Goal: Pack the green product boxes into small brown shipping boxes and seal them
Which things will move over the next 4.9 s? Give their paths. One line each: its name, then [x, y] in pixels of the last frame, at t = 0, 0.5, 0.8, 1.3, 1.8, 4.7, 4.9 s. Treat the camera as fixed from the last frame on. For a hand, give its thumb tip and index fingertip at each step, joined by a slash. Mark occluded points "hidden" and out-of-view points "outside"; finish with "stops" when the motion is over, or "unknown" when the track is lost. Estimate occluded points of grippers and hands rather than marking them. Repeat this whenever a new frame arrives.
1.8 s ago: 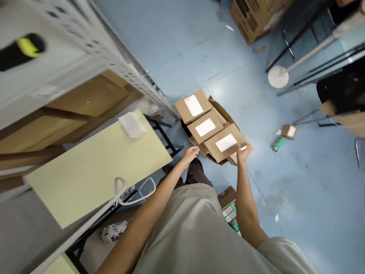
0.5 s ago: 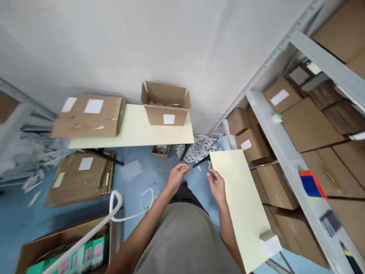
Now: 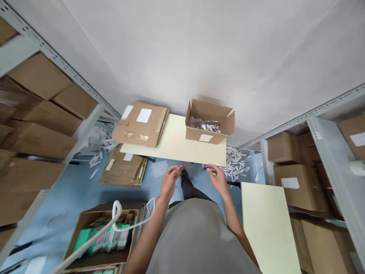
green product box: hidden hidden hidden hidden hidden [96, 256] [126, 254]
left hand: [180, 167]/[178, 169] [166, 146]/[165, 151] [133, 182]/[135, 189] outside outside outside/[103, 253] outside/[130, 249]
right hand: [208, 168]/[206, 166] [181, 139]/[181, 141] [151, 163]/[153, 165] [77, 262]/[87, 253] outside [99, 267]/[91, 243] [125, 269]/[120, 245]

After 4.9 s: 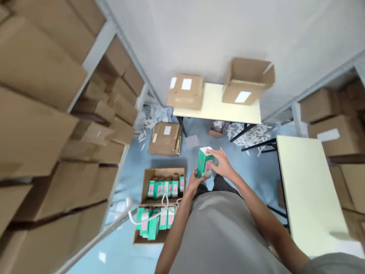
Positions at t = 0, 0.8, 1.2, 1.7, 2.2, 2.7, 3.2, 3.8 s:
green product box: [204, 162] [330, 160] [337, 162] [354, 162] [355, 167] [358, 176] [358, 178] [355, 174]
right hand: [210, 163]/[204, 150] [351, 163]/[340, 161] outside/[363, 171] outside outside outside outside outside

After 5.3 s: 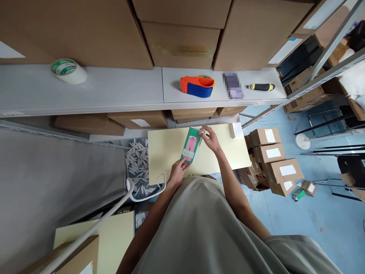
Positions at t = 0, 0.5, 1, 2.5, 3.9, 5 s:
green product box: [191, 145] [190, 145] [189, 145] [165, 162] [157, 146] [158, 145]
left hand: [186, 157]/[185, 158] [188, 161]/[184, 159] [185, 159]/[183, 161] [160, 156]/[163, 159] [148, 162]/[149, 159] [169, 190]/[166, 187]
right hand: [199, 132]/[199, 131] [197, 132]/[198, 131] [199, 131]/[197, 132] [164, 174]/[157, 166] [162, 138]/[165, 136] [166, 177]/[165, 173]

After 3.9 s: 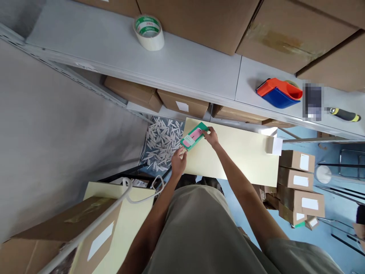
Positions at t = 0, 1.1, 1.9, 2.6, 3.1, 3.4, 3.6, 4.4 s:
small brown shipping box: hidden outside outside outside outside outside [84, 254] [245, 156]
left hand: [186, 151]/[186, 148] [203, 188]/[199, 183] outside outside outside outside outside [231, 162]/[228, 150]
right hand: [202, 130]/[204, 128] [200, 172]/[198, 167] outside/[149, 273] outside outside outside outside/[177, 258] [270, 172]/[267, 166]

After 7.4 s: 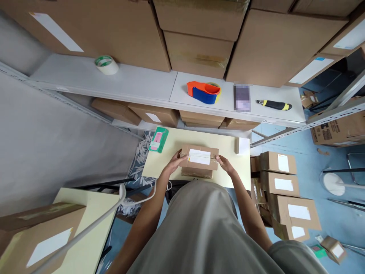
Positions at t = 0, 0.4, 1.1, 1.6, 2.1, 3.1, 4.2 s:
orange and blue tape dispenser: [204, 92] [204, 92] [203, 91] [204, 125] [207, 158] [204, 168] [210, 144]
left hand: [188, 155]/[186, 148] [190, 156]/[179, 143] [203, 119]/[194, 95] [194, 145]/[194, 139] [202, 170]/[202, 169] [195, 157]/[193, 159] [181, 143]/[180, 148]
right hand: [215, 155]/[214, 154] [216, 157]/[221, 153] [204, 99]/[205, 91] [199, 133]/[202, 129] [202, 166]/[201, 163] [204, 173]/[208, 172] [204, 143]/[215, 149]

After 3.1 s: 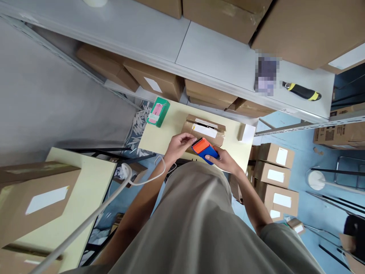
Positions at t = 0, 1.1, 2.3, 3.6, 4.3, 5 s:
small brown shipping box: [203, 133] [203, 133] [203, 133] [204, 142] stops
orange and blue tape dispenser: [205, 151] [216, 129] [203, 140] [241, 147] [238, 147] [228, 148]
left hand: [198, 138]/[194, 139] [183, 119]/[181, 125] [181, 130]/[180, 132] [191, 124]/[193, 123] stops
right hand: [204, 157]/[208, 156] [210, 124]/[219, 133] [196, 136]/[204, 139] [237, 146]/[244, 150] [227, 149]/[231, 148] [225, 149]/[230, 152]

